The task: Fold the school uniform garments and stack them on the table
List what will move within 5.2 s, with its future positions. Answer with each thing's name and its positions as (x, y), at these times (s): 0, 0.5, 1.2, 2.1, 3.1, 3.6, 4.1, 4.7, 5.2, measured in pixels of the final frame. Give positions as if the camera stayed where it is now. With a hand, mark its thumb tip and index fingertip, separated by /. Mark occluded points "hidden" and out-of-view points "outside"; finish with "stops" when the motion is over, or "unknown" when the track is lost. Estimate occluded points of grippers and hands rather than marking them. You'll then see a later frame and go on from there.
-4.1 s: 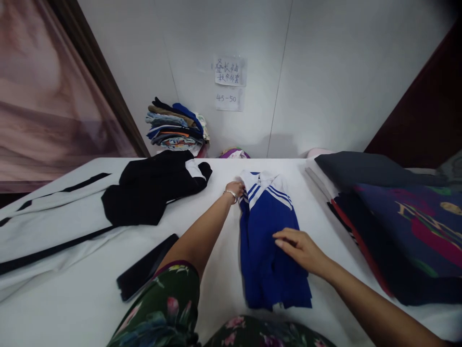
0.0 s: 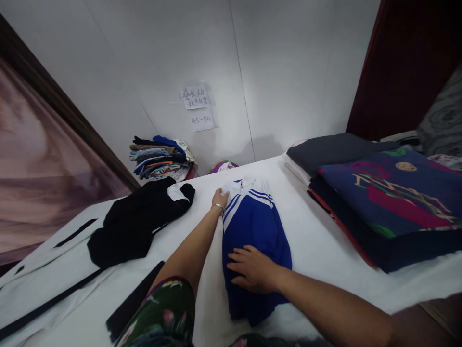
blue and white school uniform jacket: (255, 236) (256, 238) (252, 242) (247, 245) (221, 266) (224, 264) (234, 274) (230, 276) (225, 286)
left hand: (229, 192)/(224, 189) (235, 206)/(233, 200) (237, 242)/(228, 230) (233, 269)/(224, 233) (183, 306)/(187, 267) (174, 294)/(186, 257) unknown
right hand: (232, 284)/(225, 268) (233, 283)/(225, 269) (239, 265)/(231, 258) (261, 243)/(269, 222) (254, 195)/(264, 187) (290, 205)/(290, 203) (303, 218)/(299, 203) (273, 210)/(266, 210) (283, 224)/(272, 217)

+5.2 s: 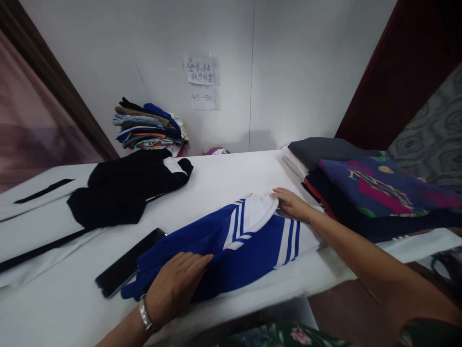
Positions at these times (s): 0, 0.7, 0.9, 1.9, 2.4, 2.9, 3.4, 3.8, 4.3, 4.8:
blue and white school uniform jacket: (227, 251) (228, 248) (228, 247) (235, 244) (227, 245) (228, 244) (246, 228) (245, 224) (242, 226) (238, 229)
left hand: (202, 265)/(215, 260) (187, 248)/(187, 251) (182, 237)/(177, 245) (177, 241)/(173, 235) (181, 241)/(178, 234) (182, 230)/(179, 231) (195, 220)/(192, 212) (214, 252)/(207, 240) (190, 253)/(186, 258) (191, 252)/(190, 242)
right hand: (280, 205)/(271, 199) (270, 197)/(268, 199) (265, 193)/(273, 196) (249, 209)/(243, 199) (279, 194)/(281, 189) (288, 191)/(287, 192) (280, 186)/(278, 180) (240, 251)/(229, 239) (245, 254)/(238, 237) (287, 218)/(282, 211)

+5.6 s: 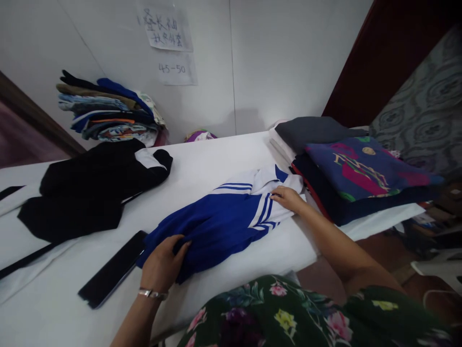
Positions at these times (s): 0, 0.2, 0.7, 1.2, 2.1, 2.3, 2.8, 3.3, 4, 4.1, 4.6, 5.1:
blue and white school uniform jacket: (220, 222) (221, 220) (217, 219) (218, 222) (228, 222) (229, 220) (228, 221) (230, 222) (232, 221) (232, 220) stops
left hand: (187, 240)/(185, 238) (186, 242)/(183, 239) (184, 239)/(180, 240) (181, 246)/(178, 241) (179, 231)/(180, 228) (179, 232)/(179, 224) (180, 229)/(176, 220) (178, 226)/(168, 221) (170, 227)/(173, 223) (171, 226)/(174, 222) (171, 226)/(167, 232) (178, 224)/(171, 221)
right hand: (271, 195)/(269, 194) (280, 191)/(277, 189) (298, 192)/(294, 194) (289, 192)/(286, 186) (264, 177)/(262, 173) (259, 180)/(258, 174) (259, 174)/(259, 175) (260, 179)/(257, 172) (249, 179)/(241, 177) (251, 178)/(246, 180) (260, 174)/(256, 174) (253, 175)/(249, 170)

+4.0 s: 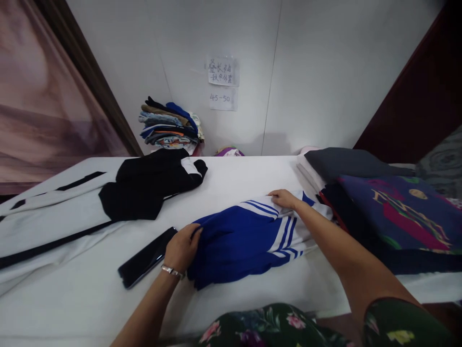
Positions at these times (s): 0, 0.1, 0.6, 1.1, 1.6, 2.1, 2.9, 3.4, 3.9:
left hand: (200, 228)/(202, 226) (201, 229)/(203, 226) (202, 228)/(196, 233) (206, 228)/(199, 224) (206, 229)/(201, 220) (206, 227)/(198, 220) (182, 228)/(183, 224) (198, 239)/(184, 231) (187, 240)/(193, 235)
right hand: (274, 199)/(267, 196) (276, 199)/(270, 199) (286, 196)/(281, 196) (279, 196)/(275, 191) (264, 207)/(262, 198) (256, 216)/(254, 203) (260, 217)/(257, 206) (243, 239)/(234, 226) (218, 248)/(215, 254)

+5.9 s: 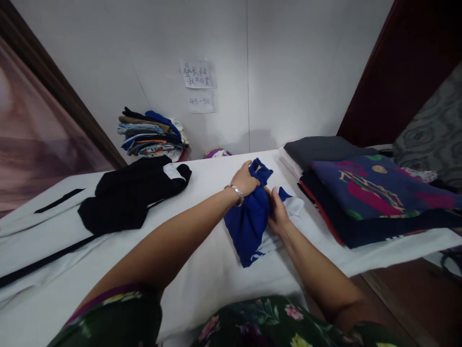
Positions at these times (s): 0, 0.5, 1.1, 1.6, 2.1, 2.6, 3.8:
blue and white school uniform jacket: (256, 217) (267, 219) (264, 215) (264, 216) (267, 216) stops
left hand: (259, 184)/(251, 161) (288, 183)/(279, 180) (270, 215)/(266, 202) (243, 186)/(241, 191) (243, 191)/(241, 195) (258, 183)/(254, 190) (266, 181)/(265, 186)
right hand: (272, 188)/(256, 184) (292, 189)/(275, 191) (299, 191)/(282, 194) (291, 213)/(305, 199) (301, 218)/(312, 201) (295, 219)/(306, 205) (302, 214)/(309, 203)

